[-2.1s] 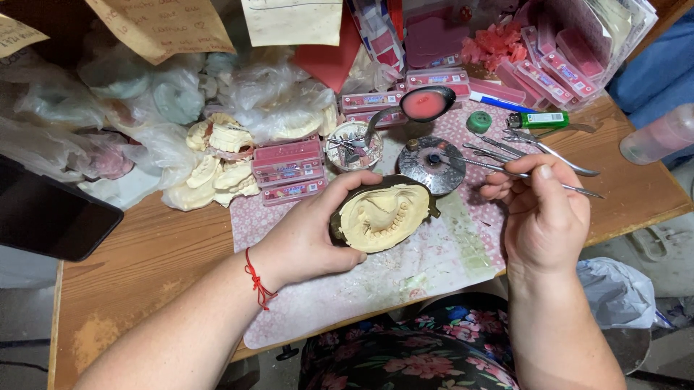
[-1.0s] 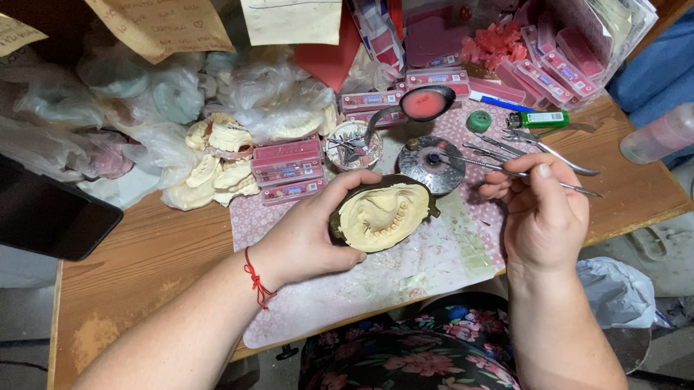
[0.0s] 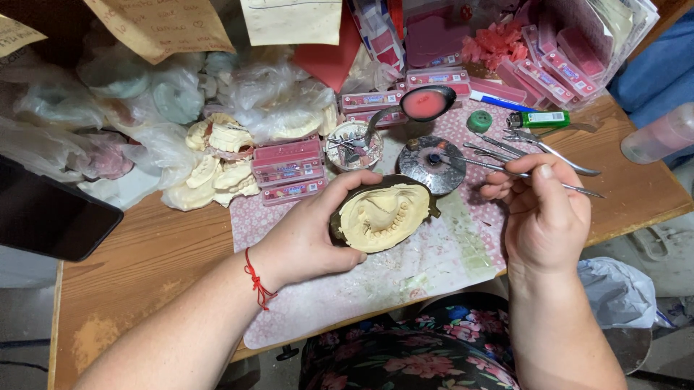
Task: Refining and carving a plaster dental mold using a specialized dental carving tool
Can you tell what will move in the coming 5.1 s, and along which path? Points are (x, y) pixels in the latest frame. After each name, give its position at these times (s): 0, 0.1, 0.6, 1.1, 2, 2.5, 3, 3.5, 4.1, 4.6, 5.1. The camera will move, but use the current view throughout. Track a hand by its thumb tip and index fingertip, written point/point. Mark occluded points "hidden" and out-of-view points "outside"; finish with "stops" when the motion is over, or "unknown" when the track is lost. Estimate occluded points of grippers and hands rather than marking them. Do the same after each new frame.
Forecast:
thin metal dental carving tool: (519, 175) (520, 175) (520, 175) (520, 175) (477, 260) (471, 259) (459, 267) (440, 240) (436, 261) (448, 245) (462, 266)
right hand: (539, 167)/(512, 166) (539, 167)/(512, 166) (540, 168)/(513, 167) (540, 166)/(513, 166) (499, 265)/(475, 259) (487, 264)/(465, 259) (461, 265)/(446, 266) (420, 232)/(427, 245) (410, 256)/(401, 258) (429, 240)/(410, 237) (459, 266)/(436, 254)

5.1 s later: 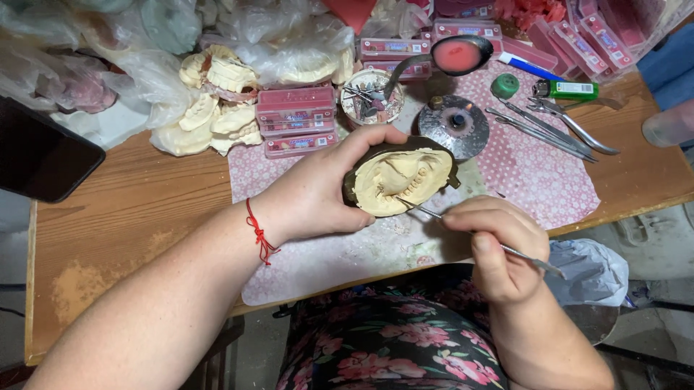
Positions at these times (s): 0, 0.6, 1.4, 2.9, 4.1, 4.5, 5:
thin metal dental carving tool: (481, 236) (488, 216) (487, 216) (466, 257) (476, 244) (484, 237) (509, 246)
right hand: (481, 236)/(452, 222) (494, 212)/(472, 209) (495, 210)/(474, 209) (473, 269)/(447, 248) (481, 248)/(458, 239) (494, 240)/(470, 230) (524, 246)/(499, 245)

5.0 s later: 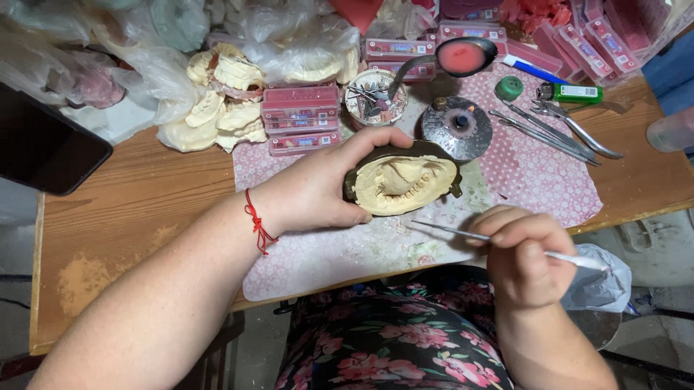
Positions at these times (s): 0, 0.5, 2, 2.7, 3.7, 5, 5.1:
thin metal dental carving tool: (510, 245) (555, 146) (553, 147) (548, 146) stops
left hand: (359, 215)/(405, 146) (364, 224)/(390, 144) (366, 217)/(404, 139) stops
right hand: (525, 246)/(500, 244) (578, 137)/(552, 137) (576, 142)/(551, 140) (573, 142)/(548, 141) stops

